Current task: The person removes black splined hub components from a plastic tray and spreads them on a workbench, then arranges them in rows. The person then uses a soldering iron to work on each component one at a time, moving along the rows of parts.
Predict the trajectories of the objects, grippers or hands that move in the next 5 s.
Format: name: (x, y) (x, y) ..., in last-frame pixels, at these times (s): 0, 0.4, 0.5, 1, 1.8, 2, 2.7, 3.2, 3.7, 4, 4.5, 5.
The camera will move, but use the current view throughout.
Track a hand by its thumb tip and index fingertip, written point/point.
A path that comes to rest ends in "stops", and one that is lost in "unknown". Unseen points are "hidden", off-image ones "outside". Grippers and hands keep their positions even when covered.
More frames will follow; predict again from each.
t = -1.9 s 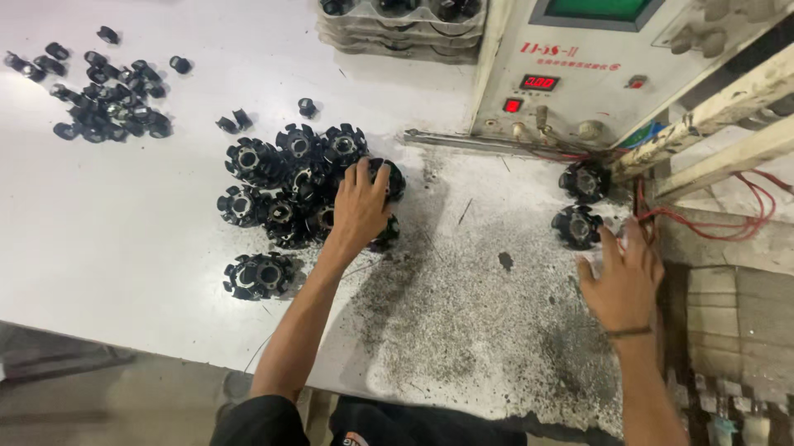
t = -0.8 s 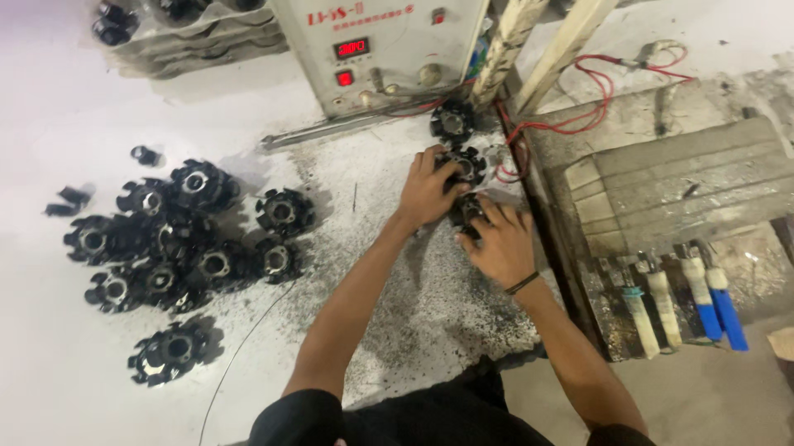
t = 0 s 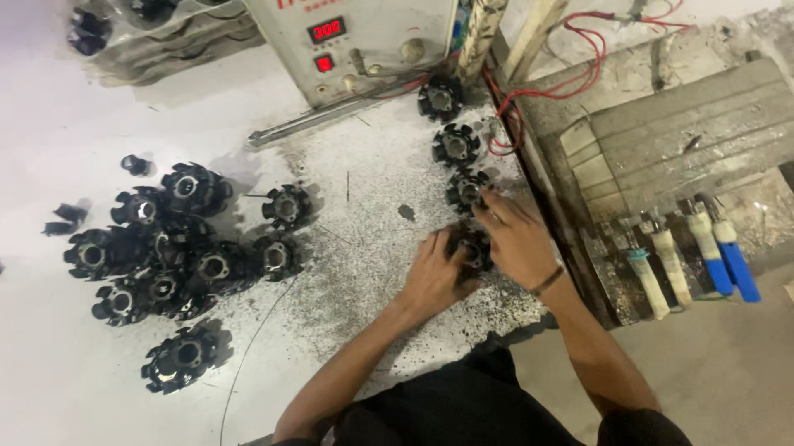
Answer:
black splined hub: (469, 249) (485, 247) stops
black splined hub: (287, 207) (287, 207) (287, 207) (363, 236) (498, 294) (506, 292) (498, 299) stops
black splined hub: (274, 256) (274, 256) (274, 256) (274, 256) (274, 256) (274, 256) (299, 245) (371, 214) (376, 172) (383, 163) (396, 117) (396, 113)
black splined hub: (215, 266) (215, 266) (215, 266) (215, 266) (215, 266) (215, 266) (215, 266) (217, 260) (402, 239) (403, 219) (412, 164) (410, 158)
left hand: (474, 279)/(461, 243) (474, 220)/(471, 194) (452, 221)/(447, 189) (389, 254)/(369, 231) (484, 272)/(486, 245) (491, 268)/(490, 241) (328, 252)/(316, 242) (258, 261)/(229, 259) (413, 260)/(403, 237) (389, 187)/(385, 165) (408, 136)/(403, 115) (229, 178)/(194, 175)
right hand: (489, 238)/(481, 215) (484, 270)/(494, 259) (488, 270)/(497, 259) (484, 262)/(495, 242) (493, 321)/(508, 300) (496, 317)/(511, 295) (420, 282)/(427, 253) (391, 241)/(392, 206) (418, 209)/(405, 188) (423, 241)/(421, 216) (404, 191)/(421, 175) (423, 194)/(429, 166)

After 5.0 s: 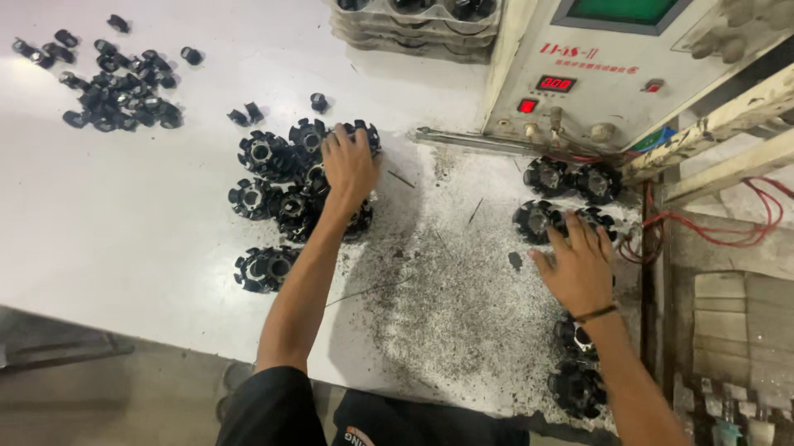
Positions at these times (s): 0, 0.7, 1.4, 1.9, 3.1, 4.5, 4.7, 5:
black splined hub: (357, 140) (518, 277) (536, 268) (535, 264) (542, 268) stops
black splined hub: hidden (395, 189) (395, 189) (505, 317) (529, 320) stops
black splined hub: hidden hidden hidden (407, 210) (520, 374) stops
black splined hub: (349, 218) (349, 218) (349, 218) (349, 218) (349, 218) (459, 267) (473, 221) (482, 204)
black splined hub: hidden hidden hidden hidden hidden (354, 227) (385, 232) (481, 259)
left hand: (381, 154)/(359, 137) (510, 285)/(515, 259) (458, 214)/(448, 185) (495, 338)/(497, 315) (500, 387)/(517, 362) (375, 249)/(363, 231) (404, 250)/(390, 237) (483, 252)/(478, 237)
right hand: (533, 257)/(550, 236) (520, 288)/(533, 272) (519, 298)/(539, 277) (530, 298)/(538, 276) (526, 380)/(533, 353) (453, 293)/(470, 271) (477, 250)/(482, 230) (492, 265)/(491, 238)

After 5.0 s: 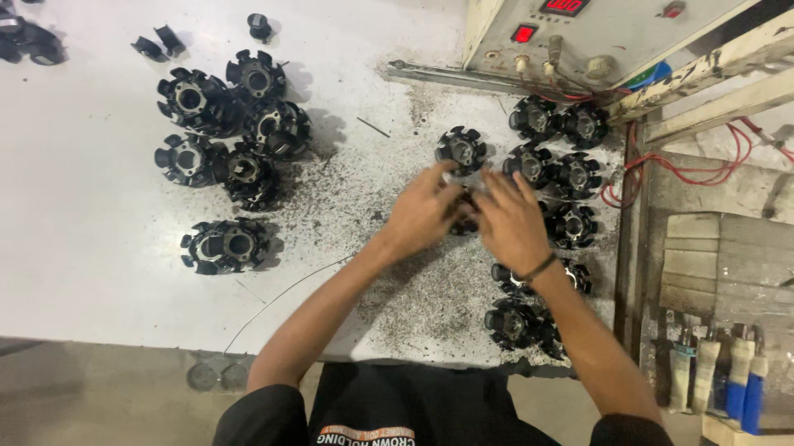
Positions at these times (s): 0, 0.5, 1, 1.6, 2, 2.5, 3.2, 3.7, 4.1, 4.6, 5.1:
black splined hub: (460, 150) (485, 112) stops
black splined hub: (463, 212) (476, 168) (479, 162) stops
black splined hub: (278, 129) (278, 129) (283, 120) (458, 230) (477, 211) stops
black splined hub: hidden hidden hidden (328, 165) (328, 165) (380, 210) (461, 280) (467, 265) stops
black splined hub: hidden hidden hidden hidden hidden (329, 163) (371, 245) (453, 324) (458, 315) stops
black splined hub: (241, 244) (241, 244) (241, 244) (241, 244) (241, 244) (241, 244) (241, 244) (241, 244) (241, 244) (360, 234) (408, 151)
black splined hub: (206, 247) (206, 247) (206, 247) (206, 247) (206, 247) (206, 247) (206, 247) (206, 247) (206, 247) (206, 247) (317, 241)
left hand: (463, 203)/(457, 187) (487, 133)/(487, 110) (308, 120)/(267, 111) (456, 267)/(461, 225) (466, 182)/(470, 155) (392, 238)/(385, 218) (385, 275)/(374, 258) (452, 296)/(463, 270) (321, 250)/(291, 219) (365, 235)/(331, 213) (336, 264)/(320, 239)
right hand: (473, 216)/(471, 187) (463, 192)/(481, 178) (472, 198)/(486, 172) (476, 207)/(477, 182) (453, 235)/(474, 220) (463, 234)/(474, 213) (441, 303)/(467, 268) (443, 352)/(460, 329) (450, 340)/(463, 315) (382, 262)/(386, 226) (407, 179)/(416, 165)

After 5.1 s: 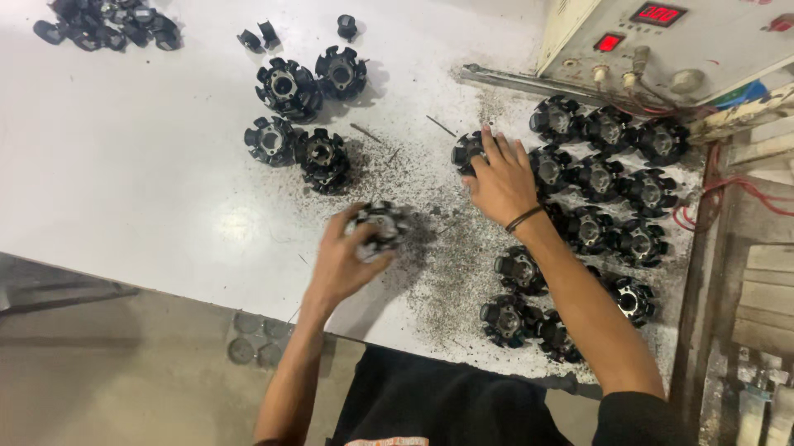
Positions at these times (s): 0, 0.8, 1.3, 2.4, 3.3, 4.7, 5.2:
black splined hub: (473, 154) (505, 108) stops
black splined hub: (378, 229) (493, 160) stops
black splined hub: (341, 72) (341, 72) (360, 86) (485, 212) stops
black splined hub: (323, 156) (323, 156) hidden (425, 188) (470, 261) stops
black splined hub: hidden hidden hidden (323, 157) (390, 250) (458, 312) (458, 312)
black splined hub: hidden hidden hidden hidden (323, 169) (450, 112) (454, 99)
black splined hub: (270, 140) (270, 140) (270, 140) (270, 140) (270, 140) (417, 176) (445, 156)
left hand: (390, 255)/(378, 230) (502, 136)/(505, 114) (369, 108)/(368, 64) (432, 223)/(428, 197) (413, 273)/(394, 253) (435, 203)/(417, 178) (465, 125)/(461, 105)
right hand: (466, 182)/(477, 169) (481, 189)/(497, 174) (482, 191)/(501, 170) (475, 240)/(488, 217) (460, 289)/(473, 265) (464, 140)/(461, 115) (435, 179)/(452, 166)

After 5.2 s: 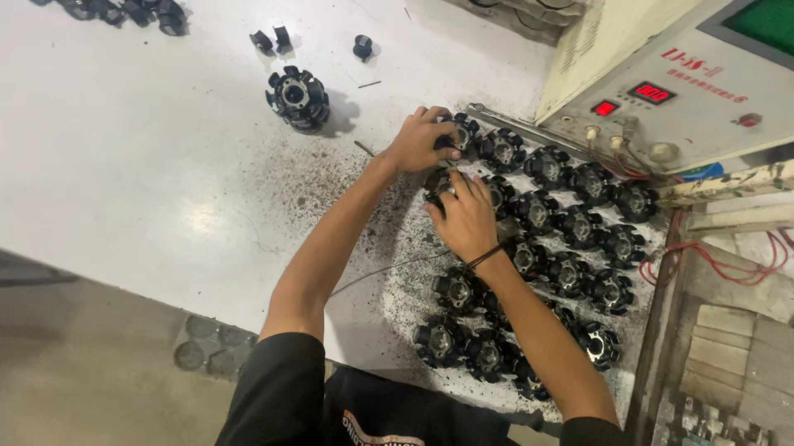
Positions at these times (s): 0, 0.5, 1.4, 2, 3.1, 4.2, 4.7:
black splined hub: (294, 94) (321, 122) (422, 242) (430, 231) stops
black splined hub: hidden hidden (340, 181) (403, 276) (409, 281) stops
black splined hub: hidden hidden hidden (345, 184) (389, 326) stops
black splined hub: hidden hidden hidden (200, 117) (200, 117) (374, 135) (280, 135)
left hand: (462, 159)/(460, 140) (332, 137)/(324, 112) (365, 199)/(345, 188) (375, 220)/(356, 198) (382, 362)/(388, 330) (453, 153)/(445, 104) (294, 251)/(263, 218)
right hand: (427, 206)/(445, 195) (436, 207)/(450, 189) (410, 266)/(426, 244) (406, 295)/(412, 267) (415, 306)/(412, 286) (518, 198)/(539, 167) (469, 267)/(482, 220)

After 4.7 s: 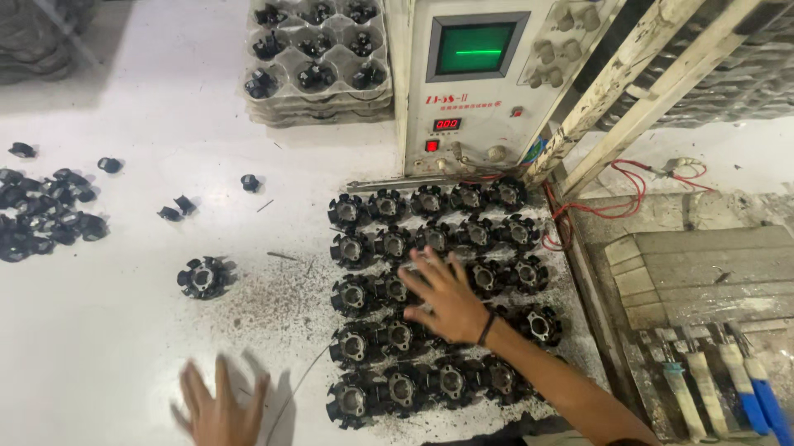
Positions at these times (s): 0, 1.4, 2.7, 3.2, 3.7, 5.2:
soldering iron with blue and white handle: (738, 378) (738, 378) outside (596, 421) outside (659, 444)
thin solder wire: (304, 375) (364, 392) hidden (564, 394) (449, 390) (471, 335)
left hand: (258, 373)/(219, 356) (300, 443)/(294, 423) outside (591, 426)/(600, 423) (511, 413)/(528, 395) (519, 348)/(534, 329)
right hand: (407, 311)/(402, 268) (420, 370)/(416, 363) outside outside/(588, 407) outside outside/(658, 440)

